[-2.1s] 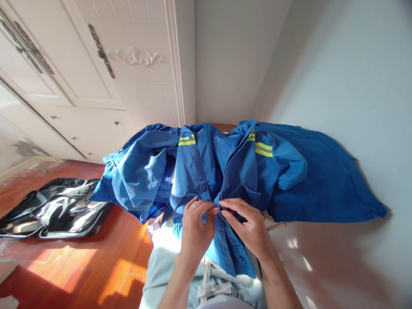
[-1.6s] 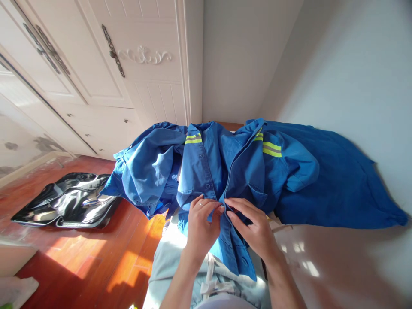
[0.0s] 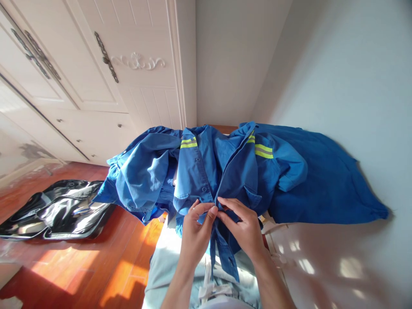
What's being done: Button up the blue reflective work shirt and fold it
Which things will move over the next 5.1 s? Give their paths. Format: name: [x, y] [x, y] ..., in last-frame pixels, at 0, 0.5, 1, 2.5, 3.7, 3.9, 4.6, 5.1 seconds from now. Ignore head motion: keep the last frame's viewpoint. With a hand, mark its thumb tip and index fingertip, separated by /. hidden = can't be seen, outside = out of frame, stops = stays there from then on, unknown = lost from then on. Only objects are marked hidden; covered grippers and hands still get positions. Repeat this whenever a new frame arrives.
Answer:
right hand: [220, 210]/[215, 199] [221, 211]/[218, 199] [222, 211]/[222, 199] [222, 212]/[221, 215] [225, 209]/[217, 208] [225, 208]/[218, 209] [226, 209]/[224, 215] [223, 208]/[225, 218]

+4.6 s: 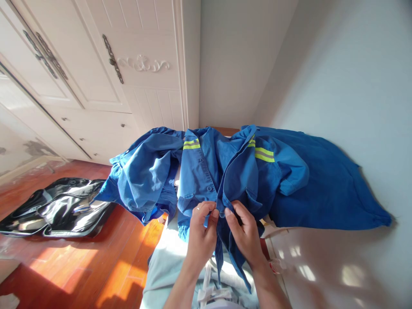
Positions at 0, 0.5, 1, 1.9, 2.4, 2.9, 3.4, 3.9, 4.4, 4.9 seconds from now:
left hand: [216, 211]/[218, 209] [219, 211]/[221, 211] [219, 217]/[226, 213] [226, 220]/[227, 214] [223, 218]/[224, 217] [221, 220]/[220, 216] [220, 219]/[219, 218] [221, 219]/[221, 215] [219, 218]/[223, 215] [218, 217]/[219, 218]
right hand: [227, 211]/[225, 217] [224, 209]/[226, 219] [231, 209]/[229, 216] [233, 208]/[229, 215] [231, 208]/[226, 211] [226, 211]/[221, 212] [225, 214]/[221, 218] [228, 210]/[222, 207] [230, 209]/[223, 206] [227, 217]/[225, 217]

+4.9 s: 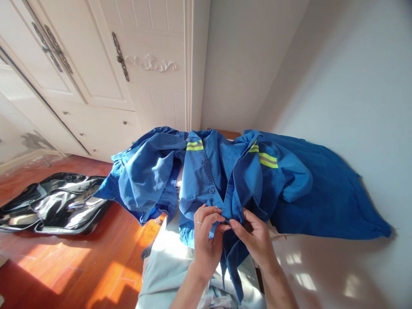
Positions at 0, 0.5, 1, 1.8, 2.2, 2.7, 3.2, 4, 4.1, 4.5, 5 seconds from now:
left hand: [222, 220]/[223, 221] [223, 224]/[222, 214] [209, 209]/[204, 198] [209, 201]/[193, 185] [202, 198]/[198, 191] [204, 200]/[207, 189] [199, 197]/[204, 196] [197, 196]/[192, 194] [202, 197]/[200, 196] [206, 199]/[211, 194] [215, 205]/[209, 191]
right hand: [230, 221]/[228, 220] [233, 224]/[232, 225] [241, 236]/[252, 252] [240, 193]/[221, 185] [233, 191]/[233, 194] [226, 194]/[227, 196] [225, 195]/[228, 196] [219, 195]/[221, 197] [217, 197]/[218, 199] [214, 196]/[215, 198] [214, 195]/[216, 198]

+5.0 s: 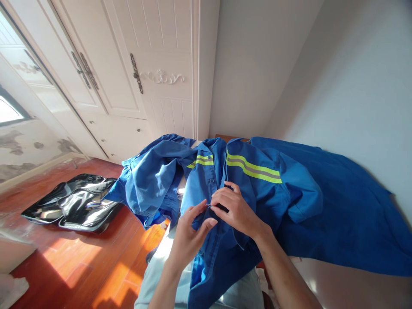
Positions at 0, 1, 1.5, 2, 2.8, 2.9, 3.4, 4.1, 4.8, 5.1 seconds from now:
left hand: [213, 217]/[208, 201] [208, 212]/[208, 204] [205, 211]/[206, 204] [206, 212]/[207, 204] [207, 212]/[209, 204] [206, 211]/[209, 205] [207, 210]/[212, 211] [206, 208]/[210, 210] stops
right hand: [212, 206]/[213, 209] [213, 204]/[208, 205] [212, 210]/[205, 203] [212, 213]/[205, 204] [215, 211]/[207, 203] [215, 210]/[206, 203] [214, 211]/[206, 201] [215, 205]/[203, 203] [213, 206]/[205, 200] [215, 205]/[207, 198]

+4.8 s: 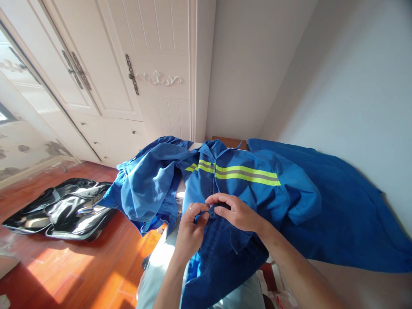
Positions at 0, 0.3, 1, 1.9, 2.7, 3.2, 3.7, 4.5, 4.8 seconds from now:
left hand: [206, 212]/[210, 211] [210, 212]/[210, 212] [209, 208]/[212, 212] [207, 210]/[210, 214] [200, 208]/[203, 214] [209, 194]/[207, 187] [209, 196]/[208, 196] [214, 188]/[216, 192] [214, 185]/[218, 183]
right hand: [214, 210]/[205, 204] [216, 209]/[208, 202] [213, 208]/[207, 206] [216, 216]/[212, 217] [227, 195]/[211, 191] [226, 194]/[217, 195] [223, 196]/[217, 196] [220, 187]/[217, 190] [218, 188]/[215, 187]

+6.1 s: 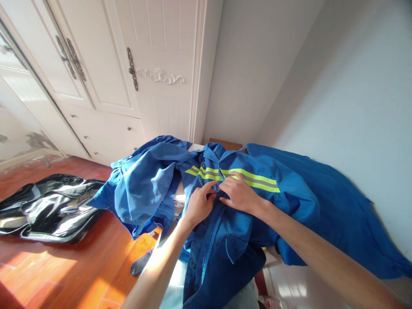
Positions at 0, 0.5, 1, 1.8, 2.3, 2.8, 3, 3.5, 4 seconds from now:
left hand: [213, 195]/[218, 182] [213, 194]/[216, 185] [214, 191]/[213, 189] [219, 194]/[219, 192] stops

